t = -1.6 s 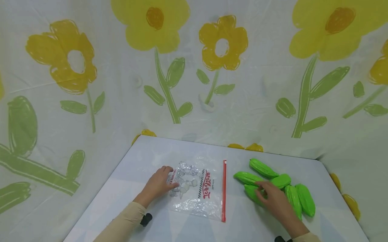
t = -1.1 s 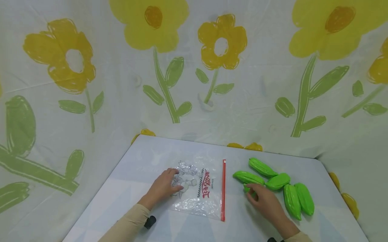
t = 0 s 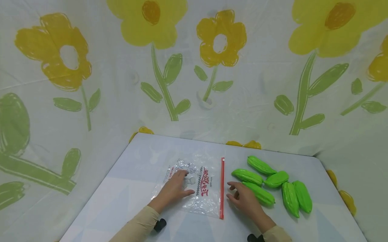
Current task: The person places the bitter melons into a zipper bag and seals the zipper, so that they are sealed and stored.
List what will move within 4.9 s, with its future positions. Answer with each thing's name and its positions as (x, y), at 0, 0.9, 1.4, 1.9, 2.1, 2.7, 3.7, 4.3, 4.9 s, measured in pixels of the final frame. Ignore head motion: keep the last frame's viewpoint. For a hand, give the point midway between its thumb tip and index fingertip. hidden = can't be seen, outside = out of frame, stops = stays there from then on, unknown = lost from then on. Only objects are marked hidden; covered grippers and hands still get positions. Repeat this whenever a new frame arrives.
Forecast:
left hand: (190, 183) (199, 184) (198, 185) (202, 183) (208, 182) (216, 180) (218, 184) stops
right hand: (226, 192) (221, 188) (218, 185) (221, 184) (221, 184) (222, 184) (218, 188) unknown

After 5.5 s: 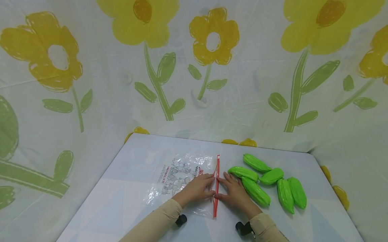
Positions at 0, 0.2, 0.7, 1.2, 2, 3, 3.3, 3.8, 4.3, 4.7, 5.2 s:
left hand: (214, 186) (215, 186) (212, 174) (211, 171) (214, 184) (212, 179) (209, 170) (208, 172) (209, 177) (208, 176) (208, 172)

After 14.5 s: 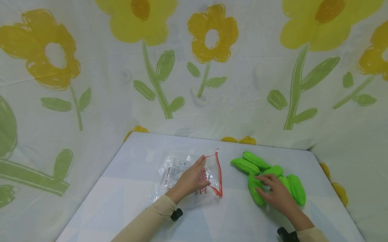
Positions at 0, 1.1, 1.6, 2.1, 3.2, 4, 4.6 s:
green bitter melon: (256, 189) (251, 188) (242, 185) (238, 183) (235, 181) (225, 176) (222, 178)
right hand: (254, 184) (249, 188) (240, 186) (237, 184) (234, 182) (224, 180) (222, 180)

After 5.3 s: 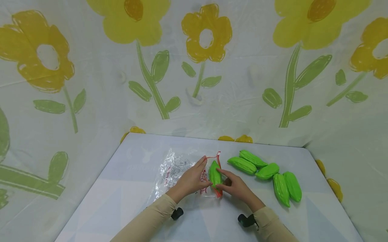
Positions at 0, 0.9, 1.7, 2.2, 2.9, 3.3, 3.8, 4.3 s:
right hand: (215, 178) (214, 179) (214, 179) (217, 180) (223, 181) (228, 180) (239, 171) (243, 166)

